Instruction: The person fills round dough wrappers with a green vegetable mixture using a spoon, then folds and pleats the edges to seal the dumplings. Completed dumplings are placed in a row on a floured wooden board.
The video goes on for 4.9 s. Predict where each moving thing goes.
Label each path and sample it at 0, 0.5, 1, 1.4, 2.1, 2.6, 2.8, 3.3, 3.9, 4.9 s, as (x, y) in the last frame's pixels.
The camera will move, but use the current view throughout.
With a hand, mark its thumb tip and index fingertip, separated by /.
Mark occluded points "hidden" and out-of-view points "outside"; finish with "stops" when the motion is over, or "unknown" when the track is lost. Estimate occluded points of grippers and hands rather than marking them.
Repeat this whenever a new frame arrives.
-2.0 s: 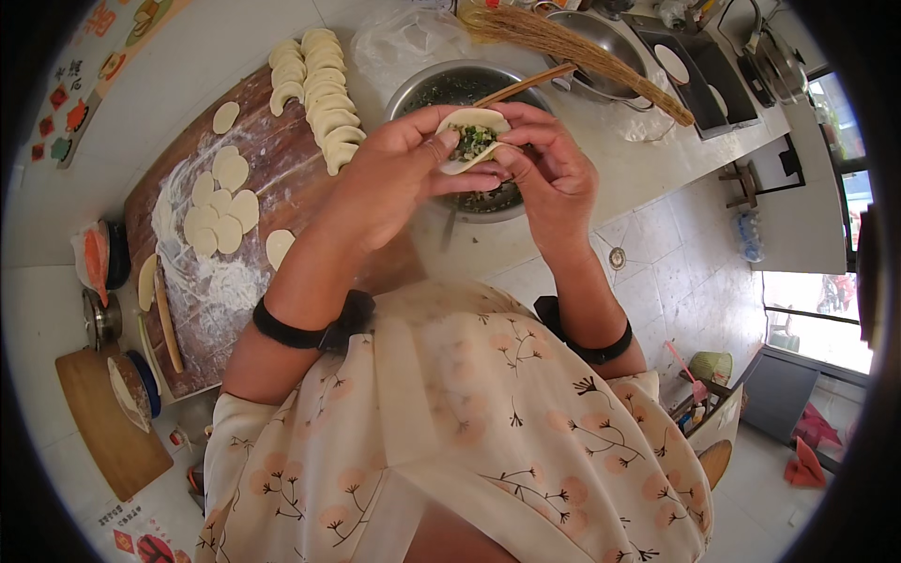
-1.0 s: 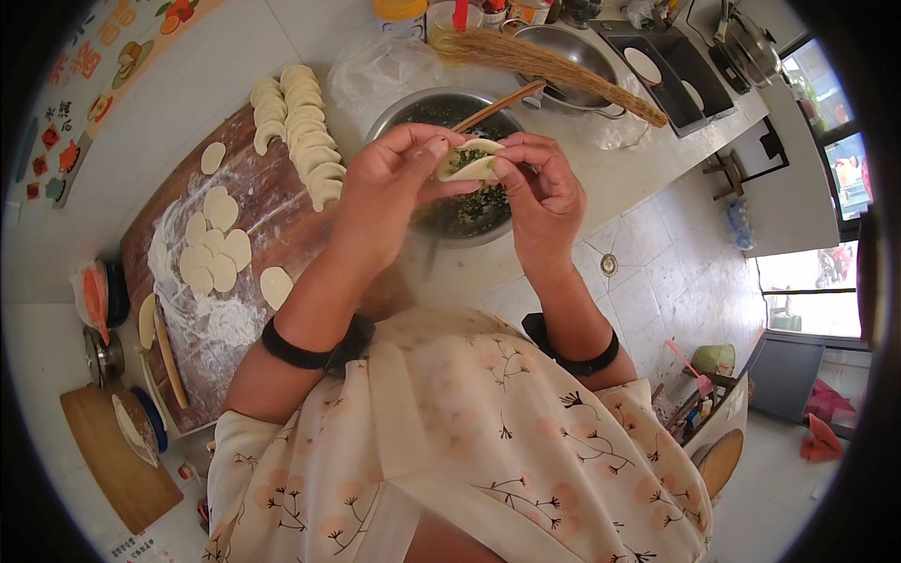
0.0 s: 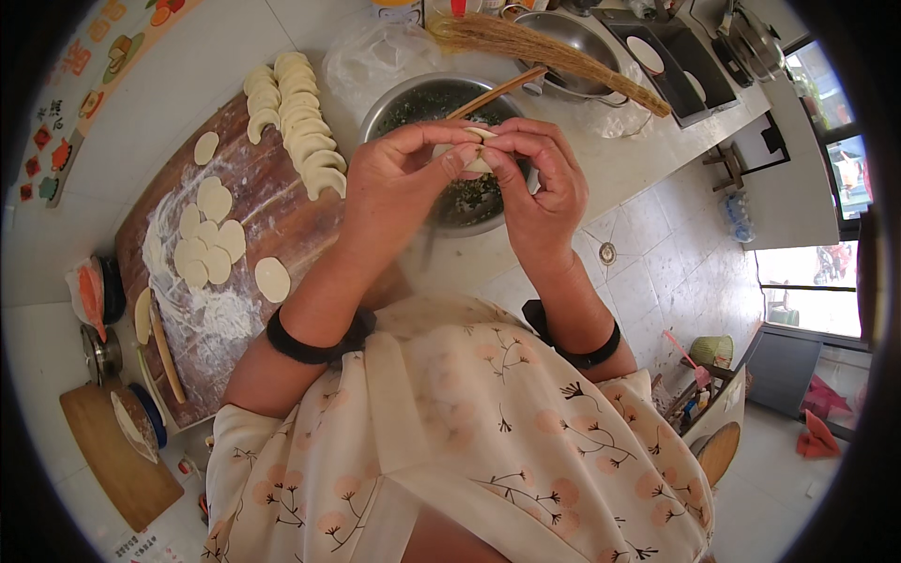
filled dumpling wrapper: (473, 152) (470, 150) (454, 160) (443, 159) (437, 155) (441, 137) (444, 137) (435, 141) (429, 147) (425, 148)
left hand: (467, 148)/(478, 137) (463, 145)/(470, 130) (446, 146)/(446, 130) (431, 140)/(434, 129) (417, 136)/(419, 127) (415, 136)/(417, 127) (417, 135)/(424, 130) (409, 133)/(411, 128) (410, 134)/(414, 117) (391, 134)/(408, 128)
right hand: (488, 150)/(494, 141) (485, 147)/(494, 141) (474, 149)/(479, 129) (462, 150)/(468, 139) (457, 147)/(467, 135) (471, 133)/(475, 124) (472, 135)/(480, 125) (465, 141)/(469, 128) (453, 143)/(460, 132) (455, 144)/(462, 133)

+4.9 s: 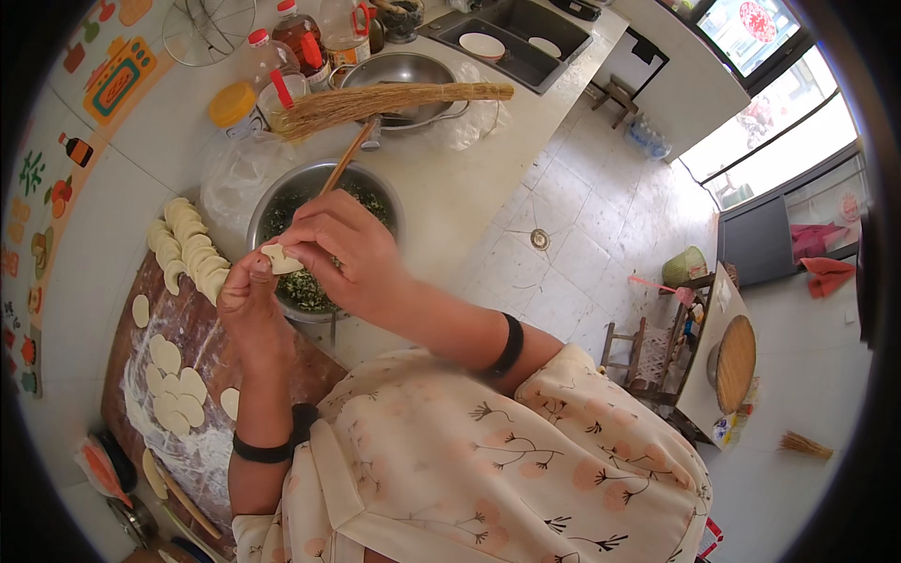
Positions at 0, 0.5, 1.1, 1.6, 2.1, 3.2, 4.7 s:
filled dumpling wrapper: (282, 260) (286, 253) (290, 261) (289, 238) (290, 251) (289, 244) (309, 250)
left hand: (256, 258)/(270, 244) (269, 256)/(279, 244) (275, 254)/(287, 234) (277, 253)/(279, 219) (283, 251)/(285, 222) (292, 255)/(293, 222) (319, 271)/(310, 225)
right hand: (296, 250)/(293, 241) (304, 239)/(303, 232) (300, 245)/(296, 233) (310, 237)/(314, 215) (315, 238)/(313, 228) (311, 227)/(308, 209) (330, 226)/(321, 216)

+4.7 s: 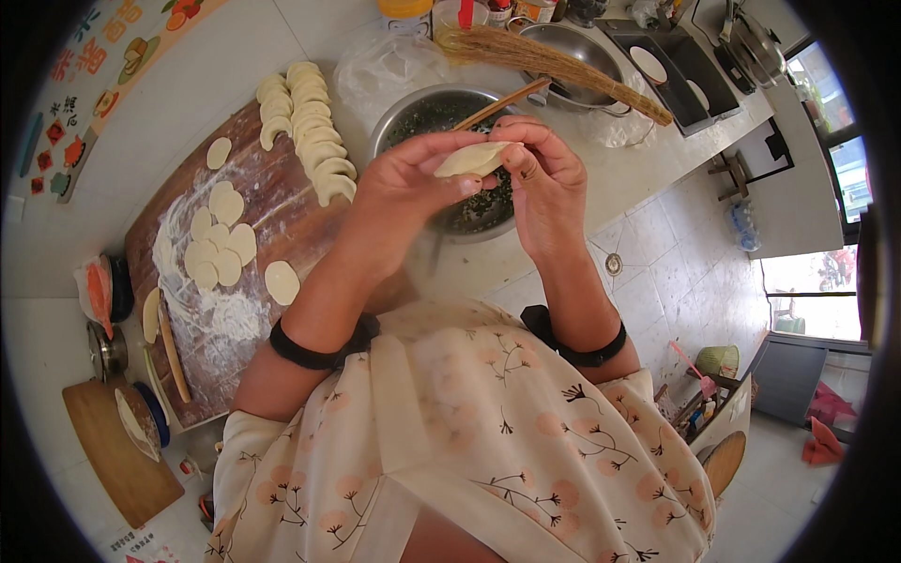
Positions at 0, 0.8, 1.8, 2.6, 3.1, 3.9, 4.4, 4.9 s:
filled dumpling wrapper: (473, 159) (473, 169) (453, 186) (438, 221) (400, 249) (403, 197) (459, 148) (443, 181)
left hand: (476, 182)/(484, 137) (477, 192)/(486, 150) (481, 202)/(479, 164) (466, 249)/(464, 199) (429, 274)/(429, 241) (417, 201)/(411, 208) (456, 124)/(465, 142) (450, 141)/(466, 155)
right hand: (508, 147)/(500, 134) (499, 150)/(502, 146) (479, 166)/(480, 162) (448, 205)/(438, 198) (404, 223)/(392, 221) (407, 159)/(404, 165) (471, 99)/(470, 104) (450, 124)/(459, 133)

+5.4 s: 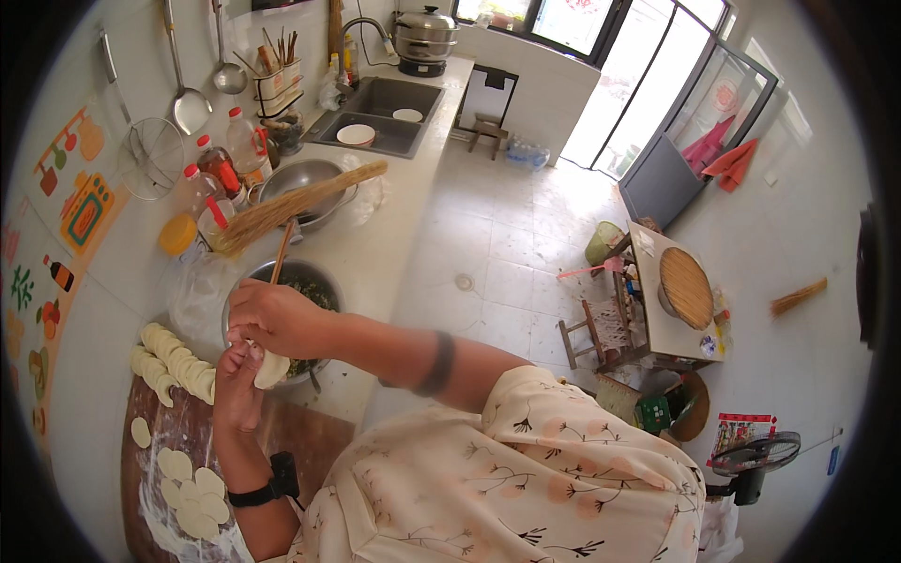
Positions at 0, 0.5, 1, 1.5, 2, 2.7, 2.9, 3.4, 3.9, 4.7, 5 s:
filled dumpling wrapper: (269, 363) (267, 367) (243, 366) (235, 369) (228, 363) (228, 366) (229, 367) (223, 372) (234, 374) (219, 391) (213, 406)
left hand: (253, 342)/(264, 341) (268, 367)/(263, 354) (267, 361)/(261, 345) (257, 360)/(248, 350) (253, 355)/(242, 345) (250, 356)/(237, 347) (249, 356)/(236, 347) (248, 356)/(231, 349) (253, 351)/(233, 349) (232, 370)/(213, 373) (221, 388)/(207, 391)
right hand: (244, 339)/(247, 342) (239, 359)/(240, 355) (238, 352)/(244, 350) (235, 348)/(238, 345) (238, 340)/(243, 336) (240, 340)/(250, 334) (239, 337)/(248, 332) (239, 338)/(249, 338) (232, 334)/(242, 340) (227, 352)/(245, 370) (221, 363)/(241, 384)

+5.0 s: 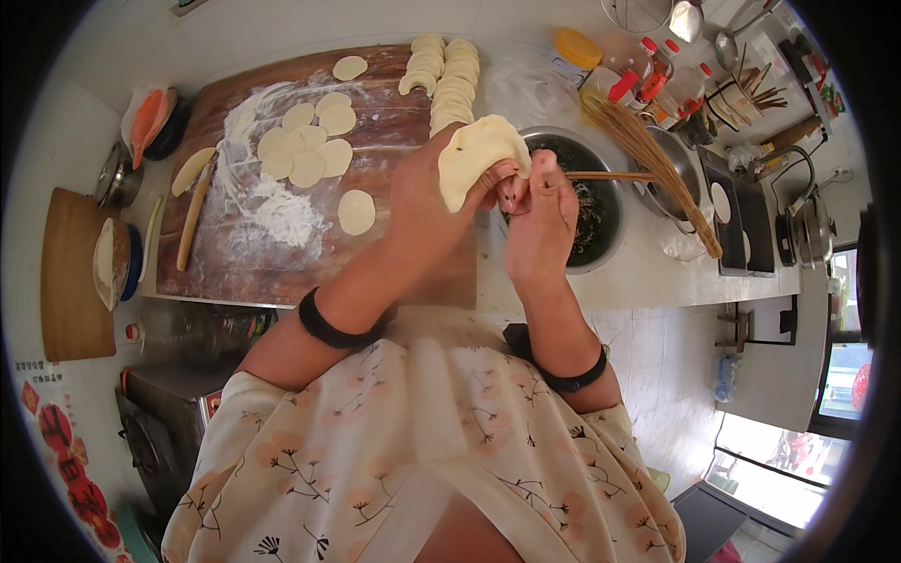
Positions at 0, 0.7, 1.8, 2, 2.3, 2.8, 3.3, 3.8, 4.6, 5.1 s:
filled dumpling wrapper: (476, 153) (464, 144) (483, 171) (479, 177) (476, 184) (468, 201) (445, 210) (444, 222) (402, 268) (385, 275)
left hand: (509, 162)/(493, 142) (495, 160)/(491, 136) (493, 205)/(500, 167) (490, 214)/(496, 174) (480, 222)/(481, 198) (462, 228)/(461, 215) (449, 214)/(441, 221) (448, 222)/(442, 230) (421, 239)/(415, 267) (402, 253)/(393, 274)
right hand: (538, 155)/(519, 185) (518, 145)/(500, 176) (525, 172)/(513, 186) (512, 175)/(513, 182) (501, 182)/(502, 189) (487, 184)/(489, 190) (458, 177)/(455, 177) (448, 178)/(442, 178) (410, 208)/(407, 211) (392, 218)/(389, 218)

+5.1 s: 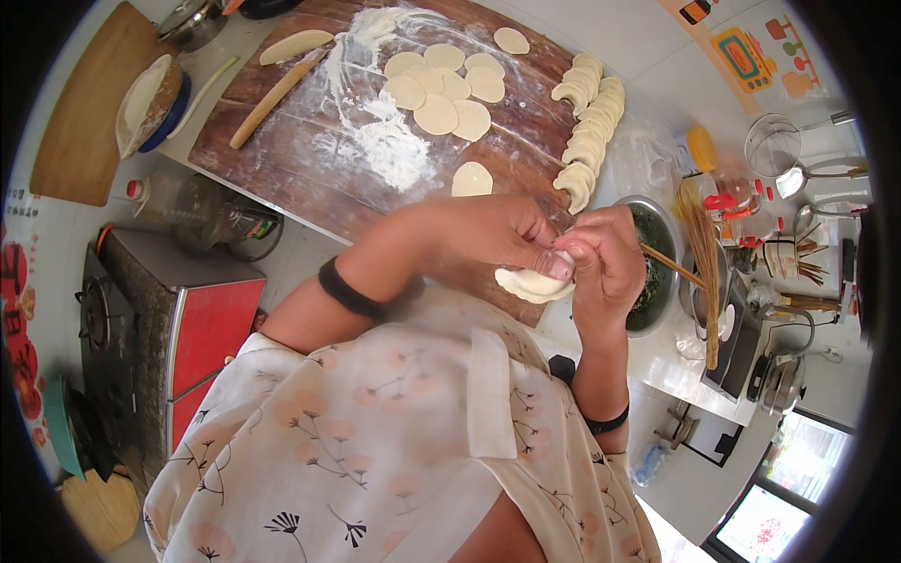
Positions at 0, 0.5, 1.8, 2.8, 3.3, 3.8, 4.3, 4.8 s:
filled dumpling wrapper: (535, 284) (542, 253) (494, 195) (486, 170) (494, 165) (534, 194) (564, 206) (551, 181)
left hand: (570, 278)/(538, 285) (535, 263)/(533, 256) (502, 224)/(509, 210) (504, 199)/(514, 166) (512, 192)/(514, 159) (557, 224)/(550, 193) (582, 238)/(580, 206) (568, 215)/(565, 184)
right hand: (567, 238)/(563, 236) (552, 213)/(552, 212) (517, 183)/(521, 179) (525, 172)/(525, 190) (531, 182)/(525, 210) (569, 224)/(562, 253) (600, 242)/(590, 267) (599, 214)/(577, 230)

